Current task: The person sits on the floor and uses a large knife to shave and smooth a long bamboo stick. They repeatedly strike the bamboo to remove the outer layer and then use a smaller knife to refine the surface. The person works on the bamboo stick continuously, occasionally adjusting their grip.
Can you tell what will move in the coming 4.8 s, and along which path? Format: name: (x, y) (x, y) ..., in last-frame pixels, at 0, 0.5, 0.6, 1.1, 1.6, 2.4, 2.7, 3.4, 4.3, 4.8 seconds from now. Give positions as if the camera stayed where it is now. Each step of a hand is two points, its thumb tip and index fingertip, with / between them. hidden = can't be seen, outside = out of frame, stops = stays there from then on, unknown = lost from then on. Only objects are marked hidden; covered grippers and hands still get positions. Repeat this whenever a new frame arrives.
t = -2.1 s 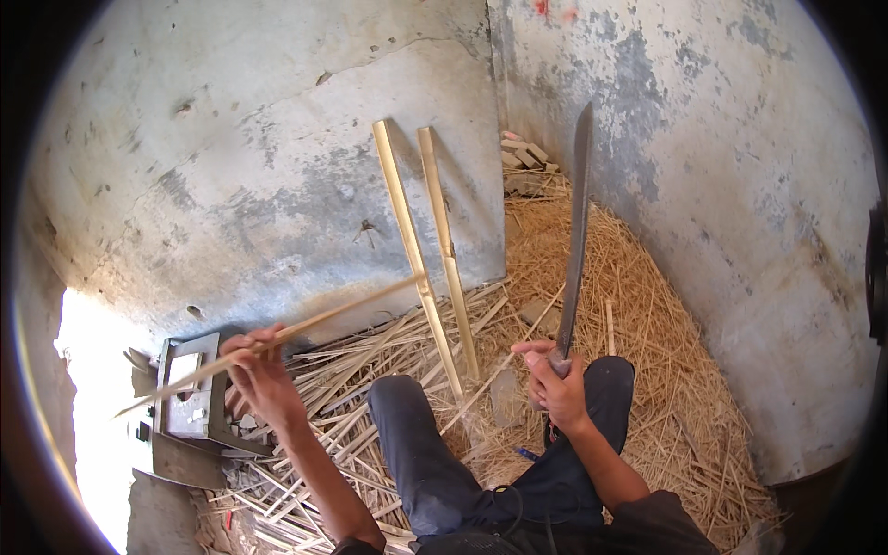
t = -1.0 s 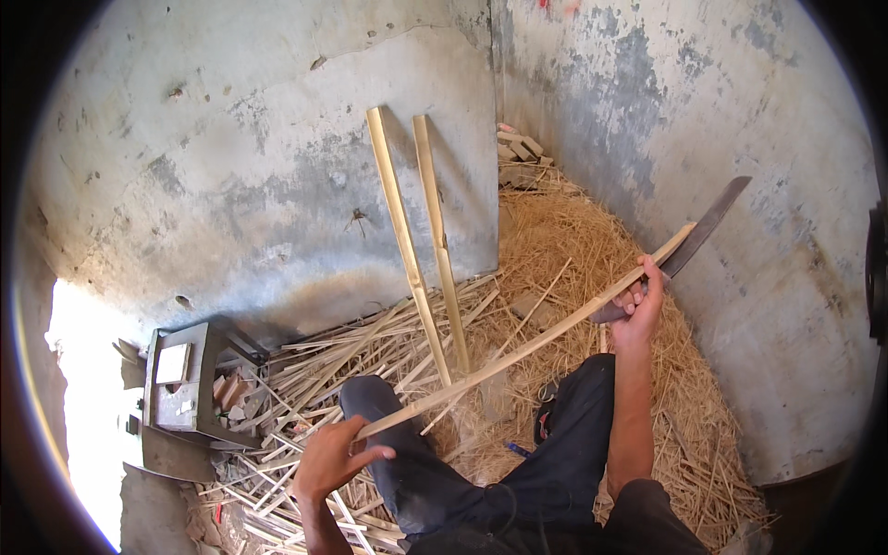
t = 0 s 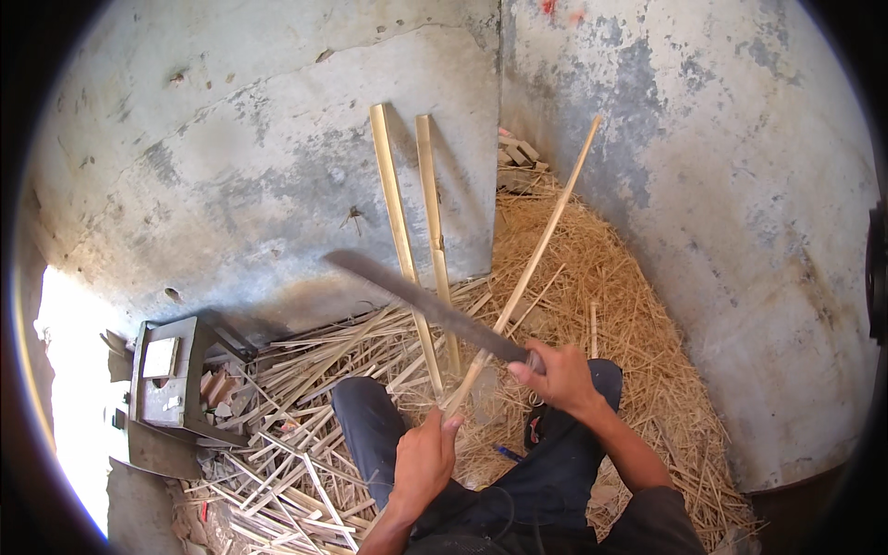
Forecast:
long bamboo strip: (502, 322) (502, 327) (498, 331) (502, 314) (504, 318) (523, 324) (490, 307) (489, 288) (413, 179) (280, 188)
large machete: (433, 307) (507, 241) (498, 252) (492, 247) (521, 207) (558, 186) (592, 227) (412, 333) (643, 200) (616, 235)
left hand: (458, 419)/(443, 430) (442, 444)/(430, 453) (441, 443)/(427, 452) (449, 436)/(434, 447) (434, 449)/(428, 468) (433, 457)/(435, 488) (424, 431)/(443, 449) (482, 416)/(461, 416) (346, 393)/(330, 405) (362, 229)/(372, 250)
right hand: (506, 372)/(525, 355) (552, 306)/(563, 310) (545, 316)/(558, 315) (546, 314)/(554, 314) (567, 275)/(572, 293) (587, 243)/(593, 275) (599, 283)/(589, 311) (491, 391)/(505, 373) (601, 248)/(582, 252) (563, 297)/(548, 284)

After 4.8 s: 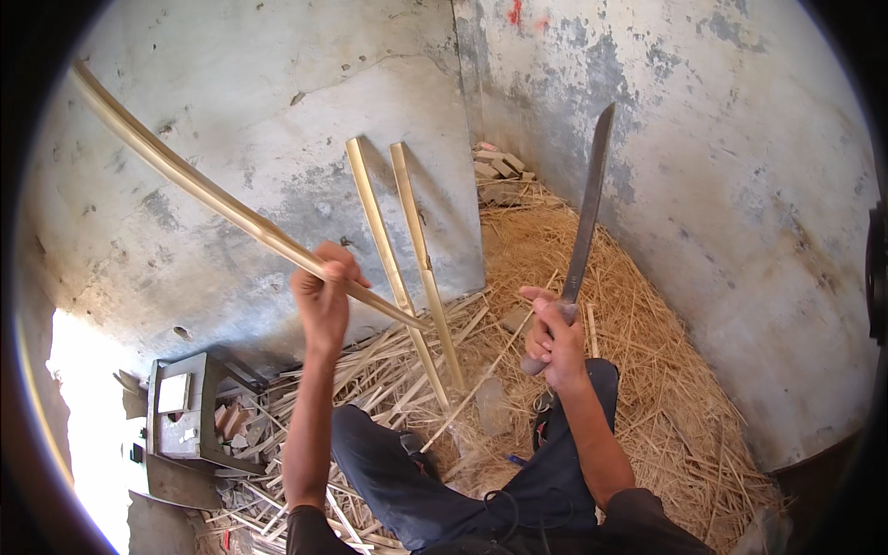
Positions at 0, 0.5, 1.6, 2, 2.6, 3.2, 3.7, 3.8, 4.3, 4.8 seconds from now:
long bamboo strip: (264, 230) (297, 256) (447, 397) (472, 365) (479, 357) (475, 405) (466, 372) (459, 373) (475, 362) (469, 361)
large machete: (584, 236) (500, 294) (482, 264) (411, 368) (419, 357) (534, 215) (594, 240) (597, 240) (412, 368) (423, 338)
left hand: (337, 260)/(352, 278) (453, 315)/(454, 326) (392, 441)/(385, 458) (442, 422)/(440, 443) (450, 423)/(449, 441) (424, 478)/(424, 501) (426, 442)/(431, 465) (430, 442)/(435, 459) (452, 427)/(449, 445) (455, 423)/(447, 431)
right hand: (538, 303)/(523, 292) (481, 357)/(482, 353) (531, 346)/(541, 311) (489, 409)/(512, 390) (493, 388)/(517, 370) (579, 264)/(591, 280) (596, 273)/(586, 304) (597, 284)/(583, 307) (495, 400)/(523, 381) (491, 383)/(517, 373)

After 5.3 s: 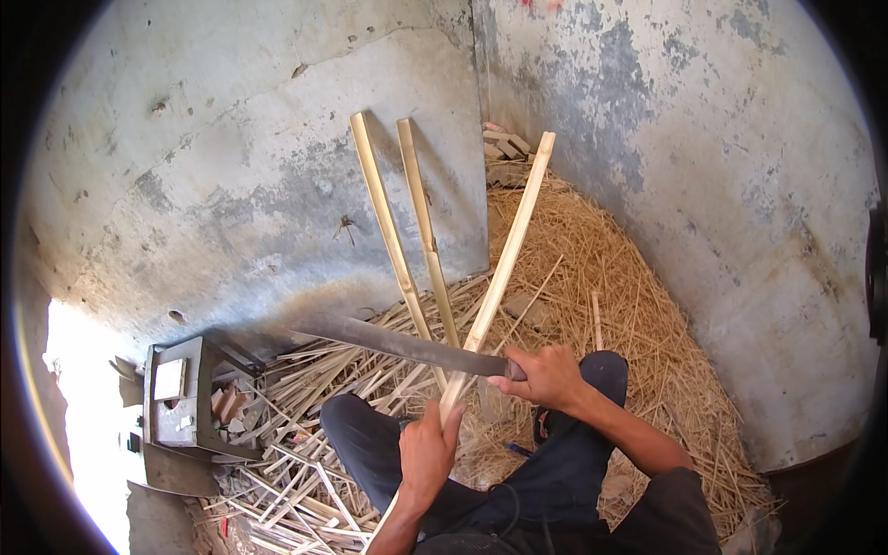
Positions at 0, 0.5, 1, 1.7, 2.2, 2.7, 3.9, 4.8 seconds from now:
long bamboo strip: (473, 343) (467, 336) (471, 348) (440, 376) (413, 348) (417, 359) (350, 359) (400, 340)
large machete: (409, 347) (400, 328) (449, 260) (587, 226) (521, 311) (500, 377) stops
left hand: (463, 410)/(441, 415) (458, 407)/(437, 416) (458, 420)/(437, 428) (403, 484)/(400, 496) (398, 446)/(404, 461) (406, 453)/(416, 462) (365, 453)/(374, 473) (395, 443)/(400, 457)
right hand: (490, 385)/(513, 365) (478, 383)/(505, 367) (522, 322)/(540, 322) (596, 245)/(597, 269) (530, 330)/(539, 341) (505, 361)/(510, 366) (554, 252)/(537, 256) (520, 472)/(522, 464)

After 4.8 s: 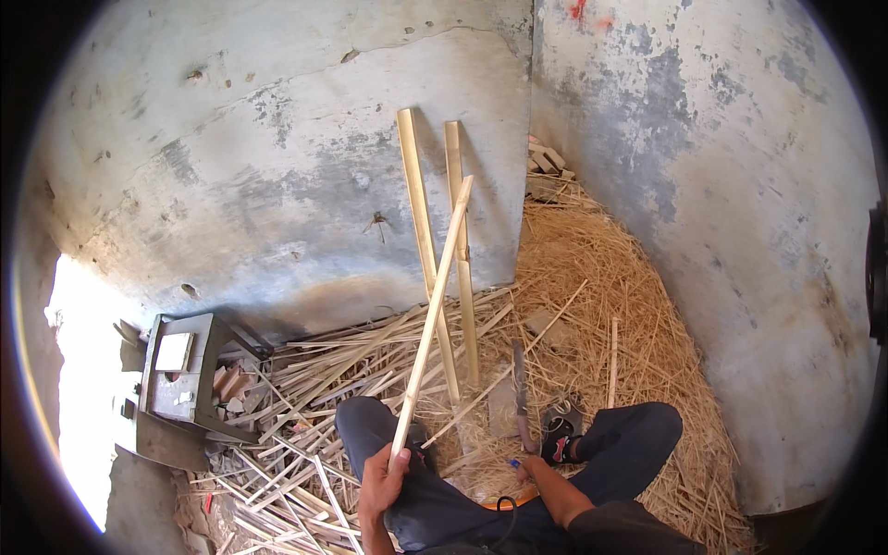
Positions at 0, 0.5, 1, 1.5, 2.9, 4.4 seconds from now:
long bamboo strip: (423, 347) (442, 344) (448, 334) (457, 313) (478, 333) (478, 340)
small blue utility knife: (516, 465) (521, 468) (516, 464) (517, 400) (502, 357) (510, 350)
left hand: (405, 450)/(407, 464) (417, 454)/(419, 471) (427, 445)/(433, 463) (418, 426)/(445, 448) (468, 395)/(456, 396) (461, 424)/(447, 429)
right hand: (517, 487)/(520, 479) (515, 494)/(521, 490) (522, 479)/(521, 468) (535, 404)/(518, 391) (503, 371)/(506, 347) (506, 364)/(517, 340)

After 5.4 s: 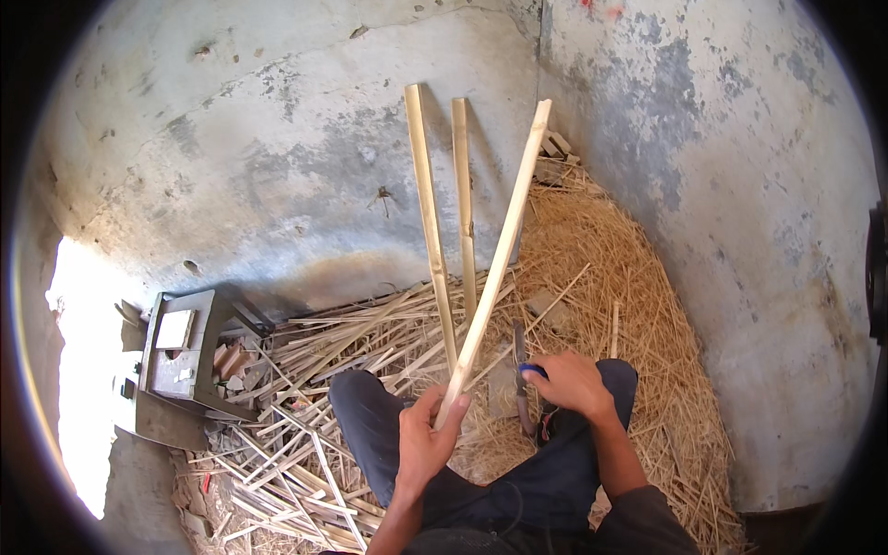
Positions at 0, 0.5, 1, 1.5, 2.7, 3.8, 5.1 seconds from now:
long bamboo strip: (480, 322) (506, 331) (506, 332) (509, 333) (480, 365) (502, 334) (509, 334)
small blue utility knife: (530, 370) (518, 375) (514, 378) (527, 360) (565, 247) (506, 381) (546, 345)
left hand: (465, 399)/(459, 396) (486, 401)/(479, 391) (485, 400)/(478, 393) (483, 406)/(477, 405) (445, 447)/(441, 449) (477, 406)/(465, 385) (482, 411)/(463, 389)
right hand: (528, 369)/(533, 362) (507, 387)/(517, 364) (502, 390)/(514, 367) (515, 371)/(529, 352) (555, 247)/(567, 239) (493, 392)/(505, 370) (534, 352)/(549, 338)

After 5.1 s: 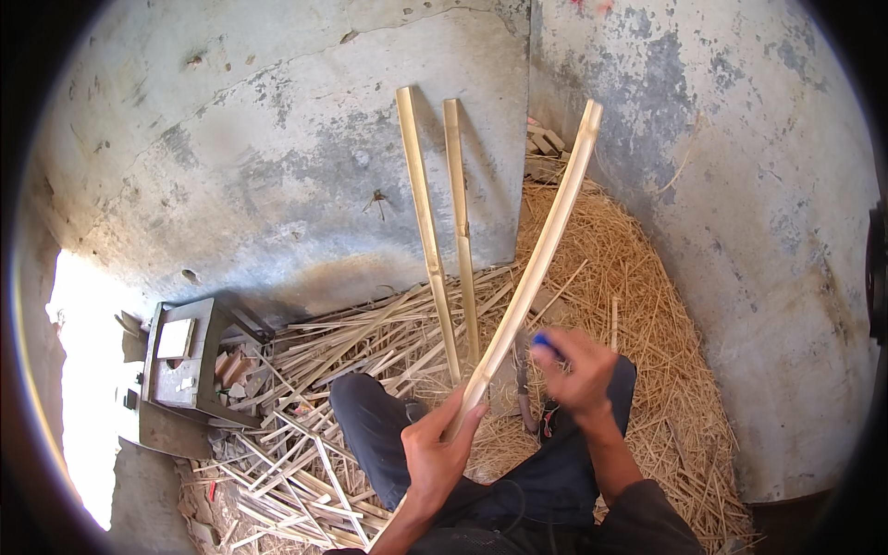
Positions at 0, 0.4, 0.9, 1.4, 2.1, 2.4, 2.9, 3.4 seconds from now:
small blue utility knife: (542, 343) (520, 372) (499, 384) (504, 380) (508, 387) (500, 395) (500, 395) (511, 379)
left hand: (481, 411)/(462, 389) (480, 413)/(462, 395) (481, 404)/(462, 388) (481, 405)/(470, 392) (468, 403)/(471, 401) (483, 404)/(482, 401) (487, 403)/(482, 395) (482, 404)/(477, 404)
right hand: (531, 350)/(545, 335) (511, 380)/(524, 360) (490, 393)/(502, 373) (497, 388)/(511, 371) (498, 394)/(508, 375) (491, 405)/(499, 382) (491, 403)/(501, 381) (501, 387)/(518, 371)

